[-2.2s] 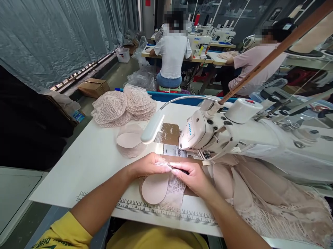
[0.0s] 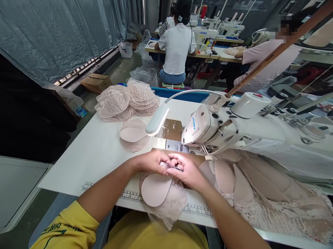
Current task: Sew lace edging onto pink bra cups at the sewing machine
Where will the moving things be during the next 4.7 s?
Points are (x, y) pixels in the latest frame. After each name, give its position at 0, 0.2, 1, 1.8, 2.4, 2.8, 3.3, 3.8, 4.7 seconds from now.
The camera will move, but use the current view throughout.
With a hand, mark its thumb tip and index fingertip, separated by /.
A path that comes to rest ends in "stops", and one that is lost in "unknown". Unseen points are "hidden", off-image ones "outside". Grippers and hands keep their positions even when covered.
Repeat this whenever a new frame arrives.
metal thread snips: (174, 167) (179, 167) (181, 167) (179, 170) (176, 171) (182, 171) (185, 167) (173, 162) (172, 163)
pink lace bra cup: (161, 192) (165, 190) (172, 194) (170, 196) (171, 200) (171, 199) (189, 204) stops
pink lace bra cup: (134, 136) (134, 136) (134, 136) (134, 136) (134, 136) (134, 136) (146, 166) (149, 177) (152, 184)
left hand: (169, 175)/(168, 170) (158, 171)/(165, 162) (162, 174)/(159, 170) (174, 172)/(165, 177) (176, 175)/(160, 177) (161, 154)/(155, 155) (156, 150)/(155, 150) (160, 162)/(163, 153) (168, 168)/(160, 170)
right hand: (169, 168)/(169, 159) (172, 167)/(172, 170) (172, 167)/(172, 171) (172, 172)/(169, 170) (171, 170)/(170, 172) (173, 173)/(171, 164) (180, 169)/(176, 168) (165, 162)/(167, 167) (169, 164)/(167, 165)

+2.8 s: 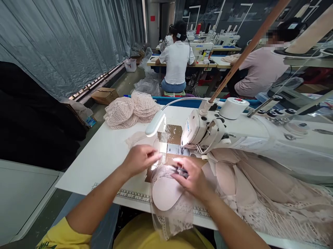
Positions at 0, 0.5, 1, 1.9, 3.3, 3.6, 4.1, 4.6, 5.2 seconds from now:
metal thread snips: (182, 172) (185, 168) (173, 163) (172, 164) (171, 161) (172, 163) (172, 161) (171, 162) (178, 160)
pink lace bra cup: (170, 196) (187, 200) stops
pink lace bra cup: (142, 142) (146, 167) (146, 174) (150, 174) (149, 169) (149, 170) (151, 173) (151, 171) (151, 177)
left hand: (161, 156)/(156, 157) (157, 152)/(157, 153) (161, 163)/(164, 155) (168, 168)/(161, 170) (165, 162)/(165, 163) (167, 164)/(163, 167) (165, 165)/(164, 165) (165, 162)/(164, 164) (164, 165)/(164, 165)
right hand: (174, 173)/(172, 165) (180, 170)/(177, 169) (166, 163)/(168, 168) (169, 165)/(168, 166) (169, 162)/(167, 160) (166, 163)/(165, 162) (166, 164)/(166, 158) (169, 164)/(168, 162) (179, 164)/(178, 162)

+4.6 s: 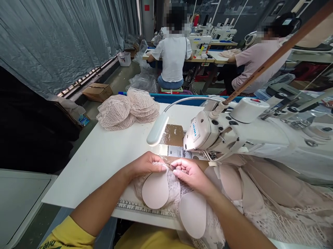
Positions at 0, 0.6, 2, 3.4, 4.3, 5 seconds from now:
metal thread snips: (174, 168) (181, 164) hidden (244, 181) (257, 189) (258, 190)
pink lace bra cup: (156, 190) (156, 193) (111, 112) hidden hidden hidden
pink lace bra cup: hidden hidden hidden (247, 203) (275, 231) outside
left hand: (168, 169)/(166, 170) (167, 173)/(167, 172) (125, 114)/(122, 102) (243, 201)/(242, 182) outside/(306, 227) outside/(179, 246)
right hand: (173, 171)/(171, 168) (183, 171)/(181, 167) (145, 125)/(140, 122) (276, 204)/(269, 203) (297, 217)/(281, 214) (280, 222)/(261, 213)

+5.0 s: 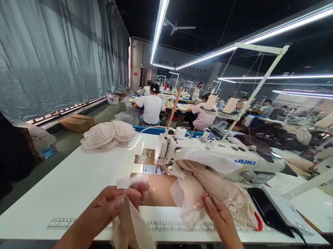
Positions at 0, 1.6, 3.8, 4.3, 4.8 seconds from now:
metal thread snips: (211, 198) (178, 192) (184, 199) stops
pink lace bra cup: (190, 198) (126, 185) hidden (148, 239) (145, 226)
pink lace bra cup: (131, 220) (98, 197) hidden (89, 181) (89, 181)
left hand: (128, 195)/(141, 196) (109, 185)/(114, 166) unknown
right hand: (205, 197)/(201, 200) (179, 193)/(176, 189) unknown

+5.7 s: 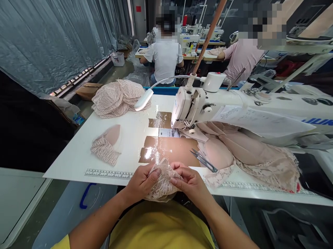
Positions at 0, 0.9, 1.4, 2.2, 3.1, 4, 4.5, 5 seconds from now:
pink lace bra cup: (162, 182) (162, 167) (156, 170) (156, 167) (162, 165) (160, 134) (162, 137) (163, 131)
left hand: (160, 170)/(157, 180) (161, 187)/(157, 186) (156, 177)/(159, 163) (159, 162)/(155, 166) (167, 158)/(162, 163) (170, 148)/(168, 151) (170, 141)/(173, 140) (171, 138)/(174, 137)
right hand: (170, 179)/(170, 183) (179, 159)/(177, 160) (160, 170)/(163, 175) (164, 162)/(164, 165) (167, 155)/(171, 162) (176, 144)/(171, 148) (179, 146)/(172, 146) (180, 143)/(172, 139)

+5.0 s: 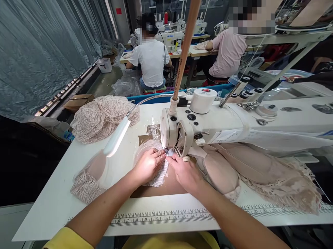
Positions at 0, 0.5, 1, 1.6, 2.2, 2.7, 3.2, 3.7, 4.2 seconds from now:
pink lace bra cup: (151, 161) (151, 157) (146, 159) (76, 196) stops
pink lace bra cup: (89, 178) (89, 178) (89, 178) (77, 189) (156, 218) (165, 203) (150, 218) (152, 240) (152, 218)
left hand: (164, 161)/(168, 157) (162, 158)/(167, 153) (158, 160)/(161, 150) (64, 185)/(72, 183) (128, 181)/(133, 174) (127, 225)/(127, 185) outside/(152, 213) outside/(148, 227) (132, 236)/(134, 224)
right hand: (175, 164)/(167, 158) (176, 164)/(166, 158) (175, 162)/(168, 156) (169, 167)/(165, 160) (163, 222)/(156, 200) (169, 237)/(166, 242) (159, 223)/(157, 224) (159, 238)/(163, 227) (169, 201)/(174, 194)

